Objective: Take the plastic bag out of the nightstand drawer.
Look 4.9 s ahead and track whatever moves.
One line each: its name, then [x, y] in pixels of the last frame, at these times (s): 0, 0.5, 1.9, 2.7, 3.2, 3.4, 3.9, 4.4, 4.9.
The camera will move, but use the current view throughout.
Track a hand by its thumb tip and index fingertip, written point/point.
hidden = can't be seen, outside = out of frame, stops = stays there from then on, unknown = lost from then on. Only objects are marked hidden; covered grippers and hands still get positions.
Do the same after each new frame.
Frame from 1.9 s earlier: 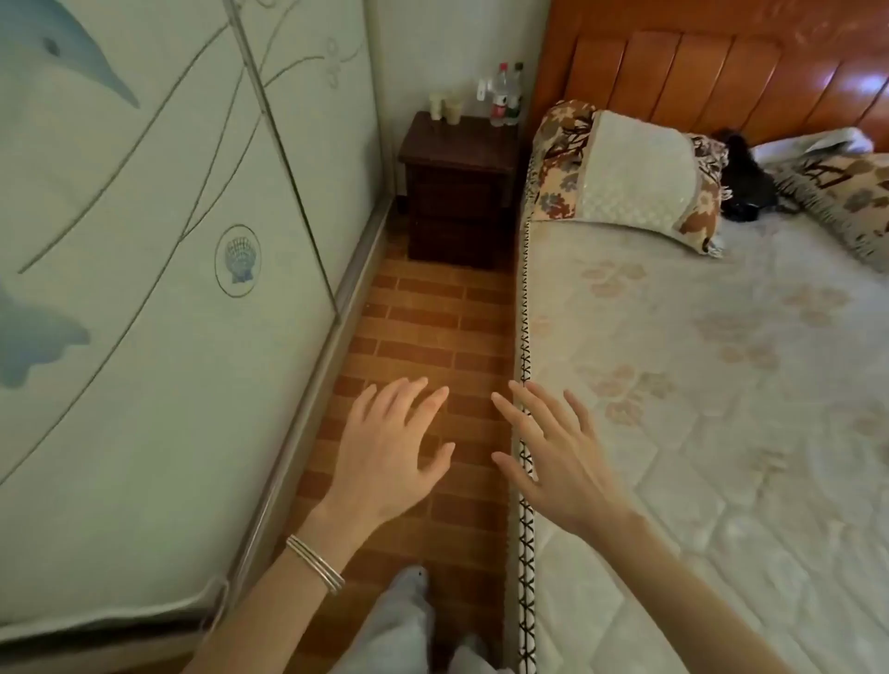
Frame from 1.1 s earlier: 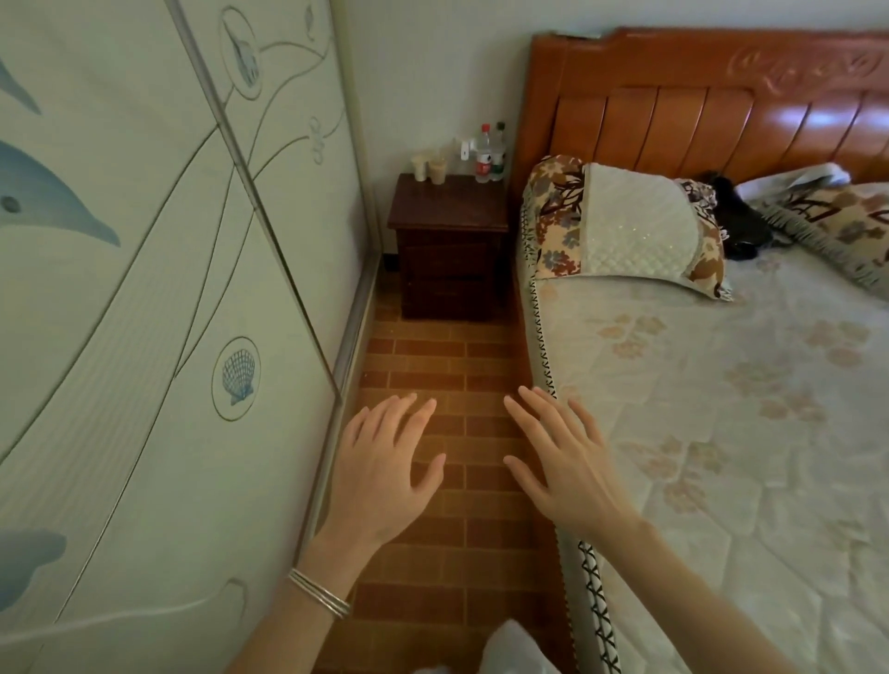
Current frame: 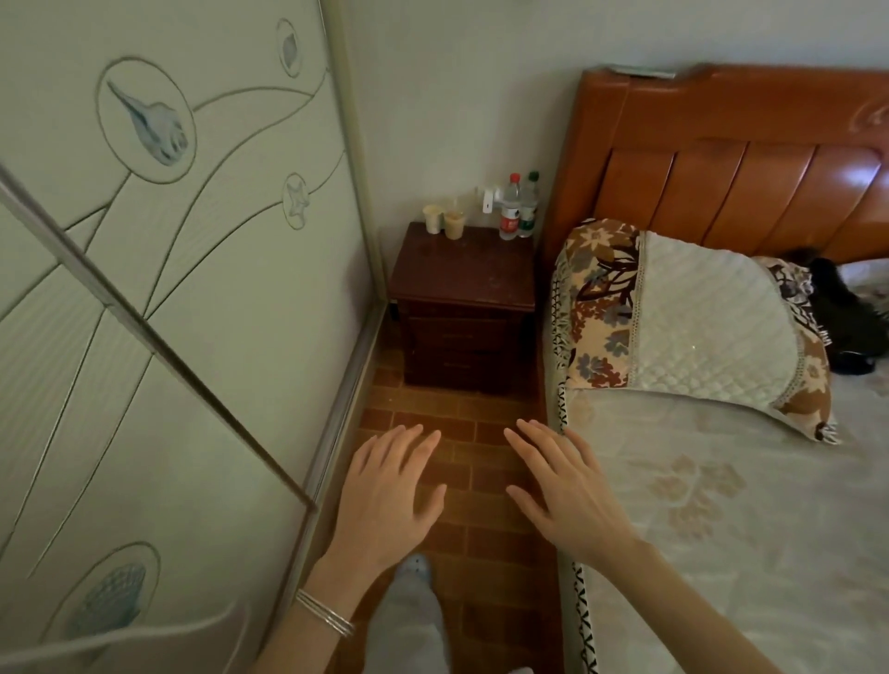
dark wooden lower nightstand drawer: [457, 368] [457, 368] [457, 368] [457, 368] [455, 366] [453, 378] [451, 393] stops
left hand: [444, 484]/[435, 439] [412, 327]/[410, 305] [436, 367]/[437, 357] [436, 390]/[438, 378] [432, 390]/[434, 378] [433, 400]/[437, 387] [435, 415]/[439, 401] [433, 386]/[435, 374] [435, 384]/[436, 375]
right hand: [509, 483]/[508, 431] [467, 330]/[473, 300] [462, 373]/[464, 357] [455, 376]/[457, 367] [456, 372]/[455, 364] [454, 385]/[454, 378] [451, 404]/[452, 396] [454, 372]/[452, 364] [458, 387]/[456, 375]

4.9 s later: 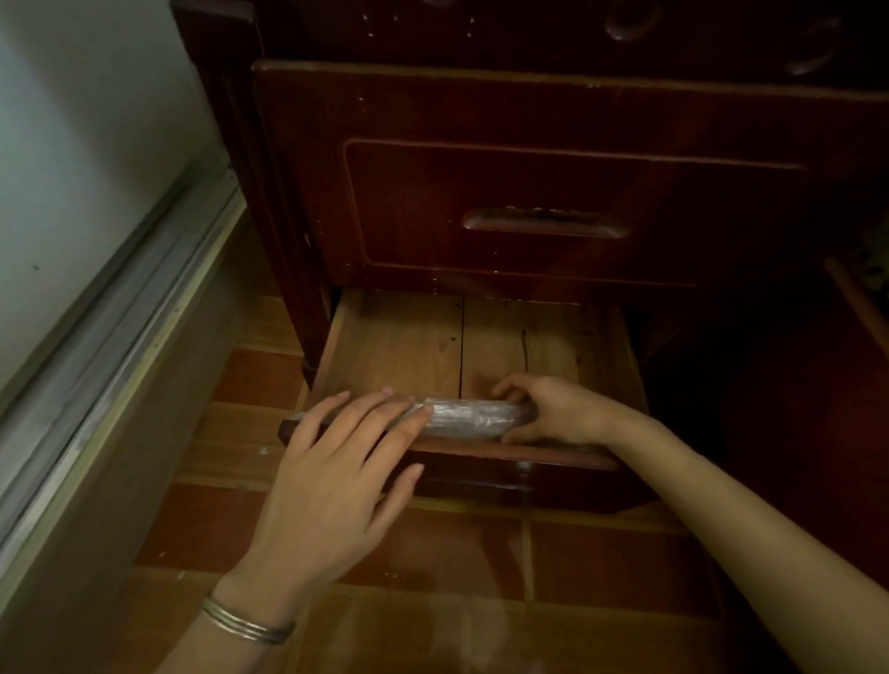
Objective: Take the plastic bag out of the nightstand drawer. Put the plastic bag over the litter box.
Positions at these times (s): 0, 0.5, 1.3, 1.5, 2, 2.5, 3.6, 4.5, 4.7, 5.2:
dark wooden lower nightstand drawer: [475, 482] [475, 482] [475, 482] [475, 482] [482, 477] [485, 444] [528, 324] hidden hidden hidden
clear plastic bag: [451, 418] [476, 392] [532, 645] [528, 638] [514, 632] [529, 592] [615, 553] hidden hidden hidden
left hand: [418, 459]/[421, 408] [426, 489]/[448, 410] [458, 581]/[475, 521] [474, 563]/[491, 503] [486, 532]/[502, 478] [485, 498]/[504, 448] [528, 487]/[519, 463] unknown
right hand: [499, 443]/[485, 394] [552, 443]/[550, 369] outside/[560, 631] [574, 673]/[553, 628] [561, 667]/[543, 621] [571, 623]/[553, 569] [689, 605]/[648, 522] unknown

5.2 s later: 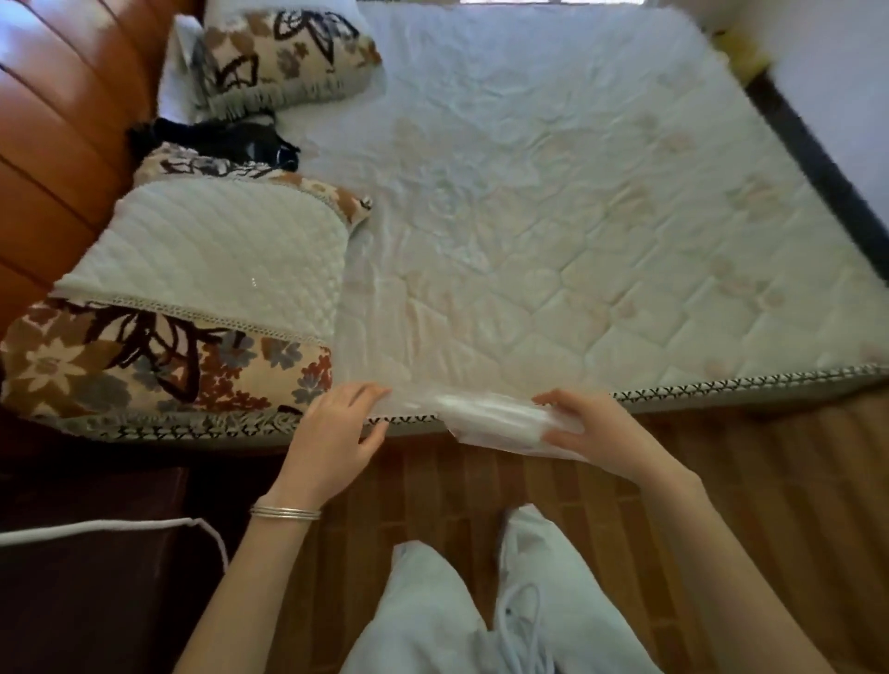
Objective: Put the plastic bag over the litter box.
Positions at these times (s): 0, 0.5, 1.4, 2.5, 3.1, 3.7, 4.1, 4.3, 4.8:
clear plastic bag: [500, 422] [818, 468] outside outside outside outside outside outside outside
left hand: [382, 424]/[386, 389] [700, 392]/[696, 372] outside outside outside outside outside outside outside
right hand: [539, 437]/[532, 402] [856, 510]/[859, 475] outside outside outside outside outside outside outside

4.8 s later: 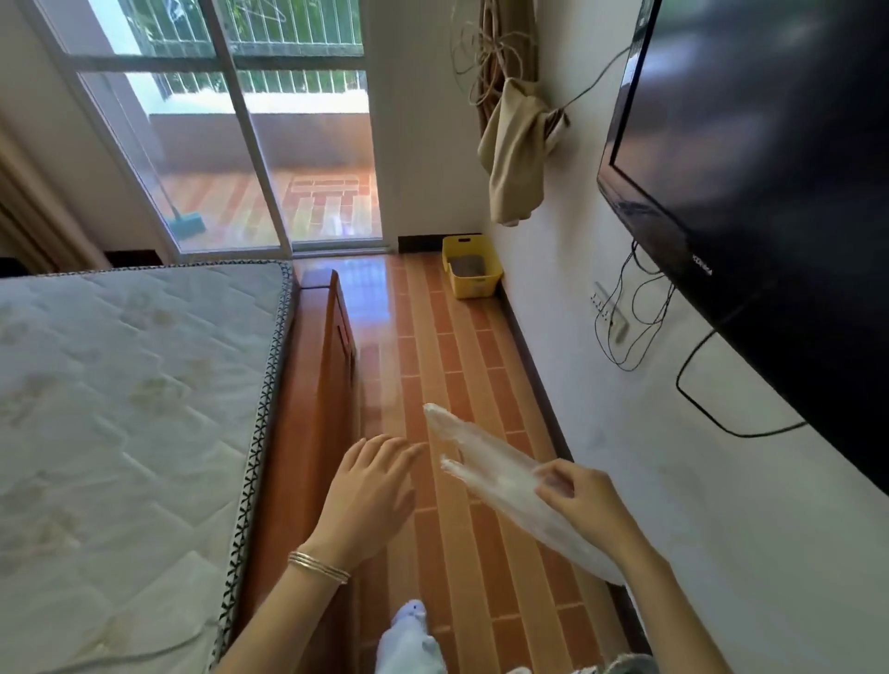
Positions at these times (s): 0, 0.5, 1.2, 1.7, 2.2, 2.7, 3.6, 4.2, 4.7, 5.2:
clear plastic bag: [514, 486] [450, 325] [441, 223] [410, 188] [394, 166] [393, 131] [391, 125] [409, 143] [420, 214] [421, 275]
left hand: [413, 497]/[421, 454] [386, 330]/[391, 305] [397, 223]/[395, 216] [366, 180]/[366, 182] [356, 156]/[359, 157] [365, 124]/[367, 122] [369, 110]/[378, 99] [397, 125]/[407, 126] [411, 204]/[419, 206] [411, 261]/[418, 263]
right hand: [535, 485]/[529, 476] [467, 324]/[463, 318] [452, 221]/[449, 218] [419, 188]/[417, 183] [402, 165]/[401, 160] [399, 128]/[399, 126] [398, 124]/[399, 124] [414, 144]/[416, 143] [424, 217]/[426, 215] [423, 277]/[428, 276]

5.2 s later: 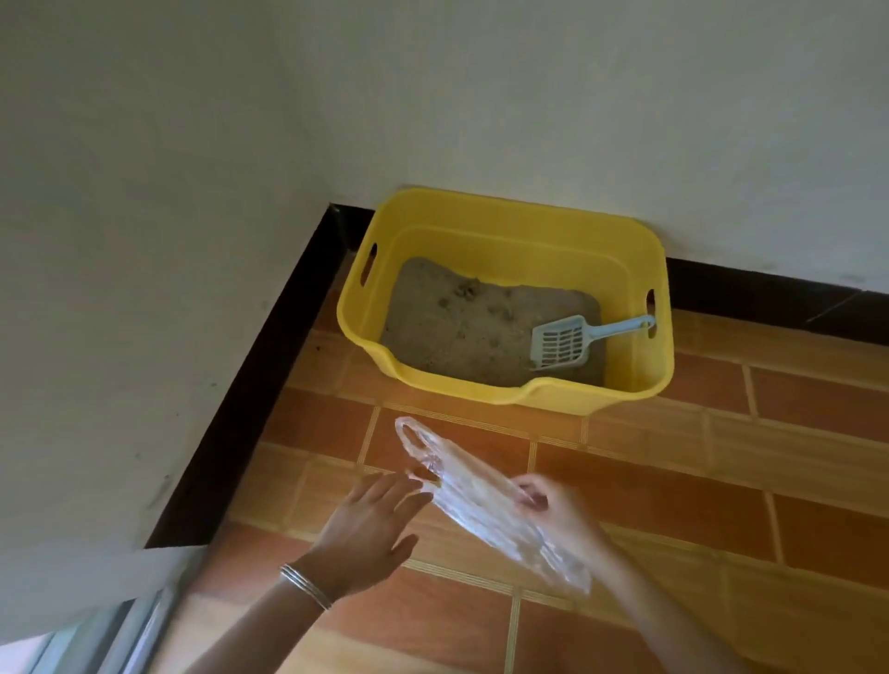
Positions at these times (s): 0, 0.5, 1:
clear plastic bag: [490, 510] [490, 507] [514, 548]
left hand: [419, 543]/[430, 504] [448, 524]/[452, 481] [464, 552]/[467, 524]
right hand: [513, 507]/[506, 485] [485, 474]/[464, 455] [496, 529]/[495, 512]

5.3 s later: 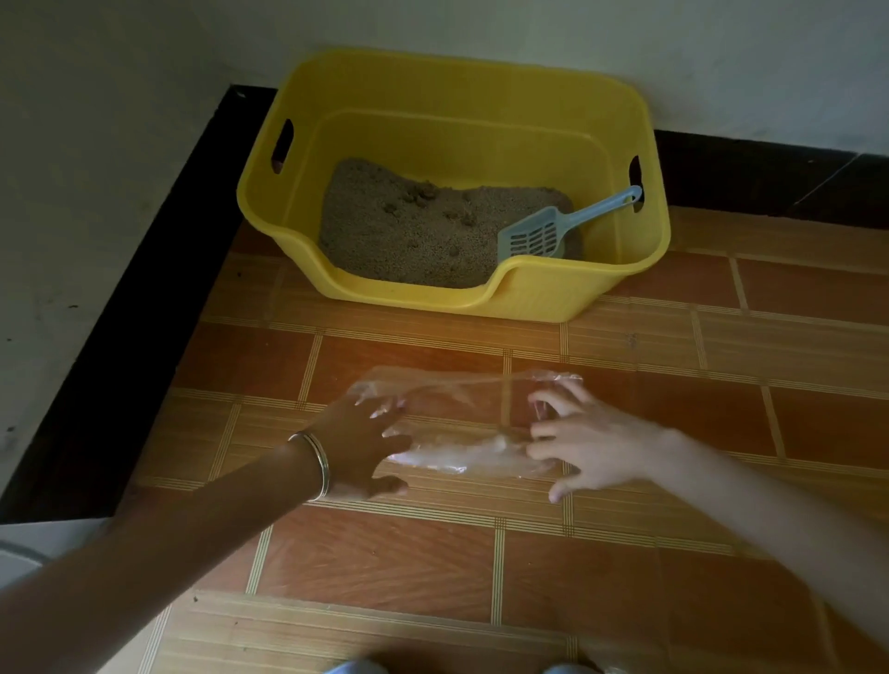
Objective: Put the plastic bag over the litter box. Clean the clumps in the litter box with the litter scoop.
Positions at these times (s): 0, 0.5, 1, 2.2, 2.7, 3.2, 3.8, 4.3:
clear plastic bag: hidden hidden [453, 391] [446, 371] stops
light blue litter scoop: [554, 227] [554, 227] [554, 227] [552, 237] [539, 259] [529, 262] [469, 261] [477, 233]

